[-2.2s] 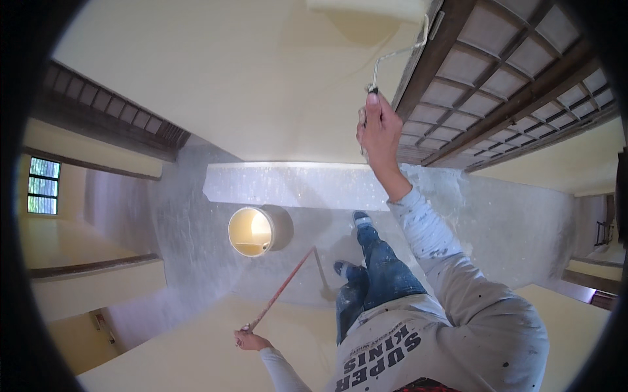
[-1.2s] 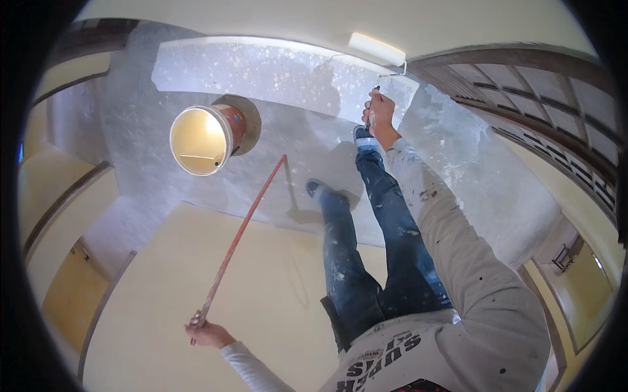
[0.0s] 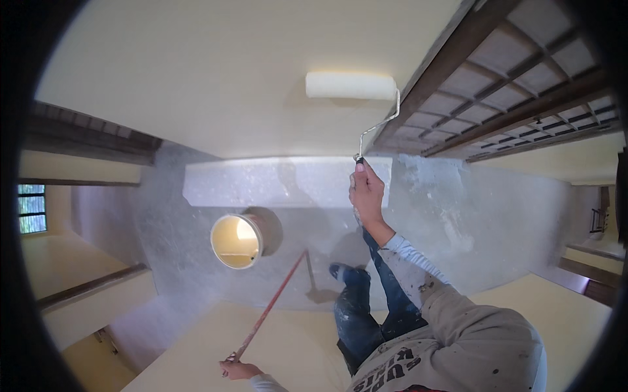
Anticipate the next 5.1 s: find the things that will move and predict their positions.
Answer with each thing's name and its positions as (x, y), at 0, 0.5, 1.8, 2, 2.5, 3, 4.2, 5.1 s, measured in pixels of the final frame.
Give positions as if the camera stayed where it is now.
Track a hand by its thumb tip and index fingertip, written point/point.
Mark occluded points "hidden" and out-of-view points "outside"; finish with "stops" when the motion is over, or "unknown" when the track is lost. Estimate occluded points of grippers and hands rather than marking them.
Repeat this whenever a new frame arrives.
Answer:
paint roller with black handle: (351, 86) outside outside (363, 58) outside (381, 20) (395, 28) (357, 83)
red extension pole: (271, 305) (268, 309) (269, 310) (268, 313) (266, 309) (264, 308) (244, 299) (245, 297)
left hand: (220, 361)/(229, 361) (219, 348)/(229, 348) (217, 348)/(226, 347) (217, 351)/(225, 351) (215, 348)/(223, 349) (210, 346)/(221, 347) (182, 320)/(189, 319) (180, 330)/(179, 325)
right hand: (359, 166)/(350, 163) (392, 62)/(365, 64) (405, 90)/(383, 109) (371, 150)/(359, 156) (397, 109)/(376, 119) (387, 129)/(368, 131) (381, 89)/(370, 99) (359, 141)/(352, 140)

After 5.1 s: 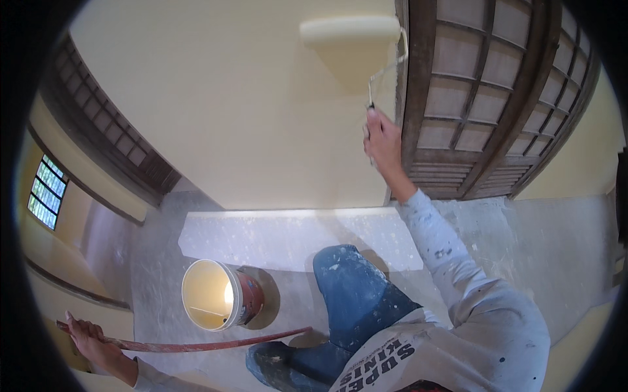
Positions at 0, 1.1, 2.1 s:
paint roller with black handle: (351, 30) (365, 99) (367, 121)
red extension pole: (182, 348) (196, 359) (204, 366)
left hand: (67, 315)/(71, 313) (69, 336)/(68, 332) unknown
right hand: (371, 116)/(364, 123) (377, 166)/(372, 178) (377, 184)/(371, 196)

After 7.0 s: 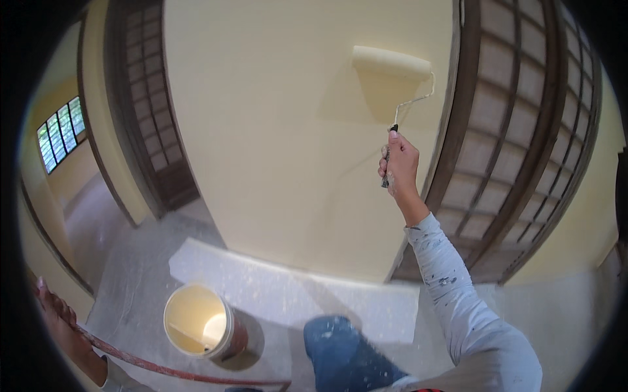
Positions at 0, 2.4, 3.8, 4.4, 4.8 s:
paint roller with black handle: (392, 63) (354, 135) (346, 209) (342, 272) (333, 214)
red extension pole: (152, 367) (162, 381) hidden hidden (162, 381)
right hand: (395, 133)/(388, 150) (355, 199)/(350, 213) (343, 259)/(338, 269) (336, 290)/(333, 296) (327, 260)/(324, 271)

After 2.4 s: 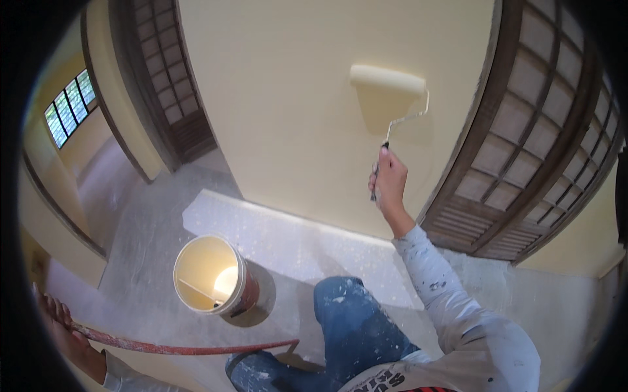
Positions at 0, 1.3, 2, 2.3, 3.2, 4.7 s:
paint roller with black handle: (389, 80) (370, 160) (356, 228) (356, 164) outside (340, 213)
red extension pole: (165, 350) hidden hidden (165, 350) (137, 357) (164, 369)
right hand: (385, 148)/(378, 164) (363, 214)/(357, 225) (349, 247)/(345, 253) (346, 214)/(342, 225) outside (332, 240)/(330, 248)

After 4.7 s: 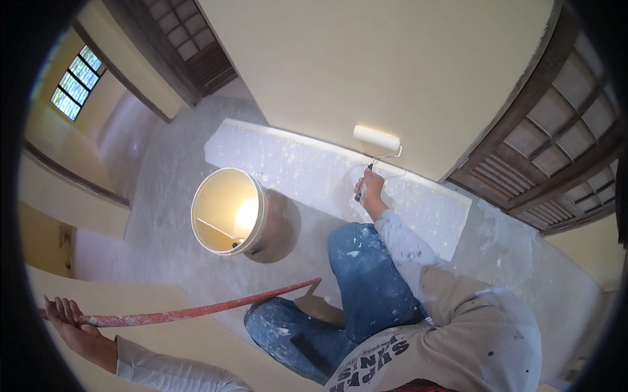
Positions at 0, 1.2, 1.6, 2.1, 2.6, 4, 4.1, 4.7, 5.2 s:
paint roller with black handle: (378, 138) outside (426, 58) (405, 165) (425, 120) (469, 70) (452, 103) (424, 173) (467, 59)
red extension pole: (179, 315) (167, 307) (178, 304) (188, 307) (171, 305) (192, 295) (191, 296) (188, 299) (180, 295)
right hand: (367, 168)/(364, 176) outside (415, 129)/(407, 139) (400, 186)/(396, 194) (417, 173)/(409, 181) (456, 142)/(443, 142) (439, 168)/(430, 168) (419, 200)/(413, 204) (459, 137)/(447, 149)

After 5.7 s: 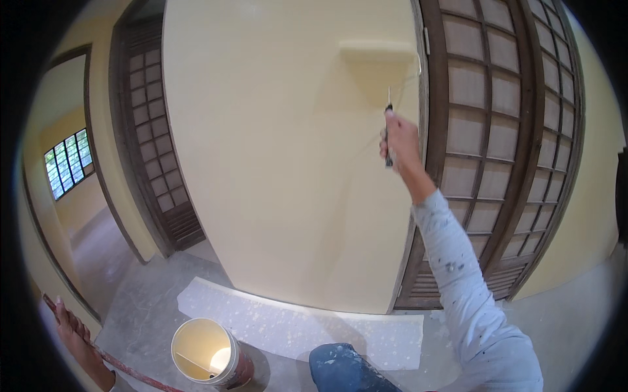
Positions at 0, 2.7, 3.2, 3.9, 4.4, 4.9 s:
paint roller with black handle: (378, 52) (361, 310) (354, 307) (330, 261) (308, 53) (312, 65)
red extension pole: (128, 370) hidden hidden (143, 347) (142, 353) (137, 348)
right hand: (391, 111)/(388, 128) (367, 326)/(366, 331) (355, 321)/(354, 325) (336, 289)/(334, 296) (313, 88)/(306, 104) (315, 103)/(303, 122)

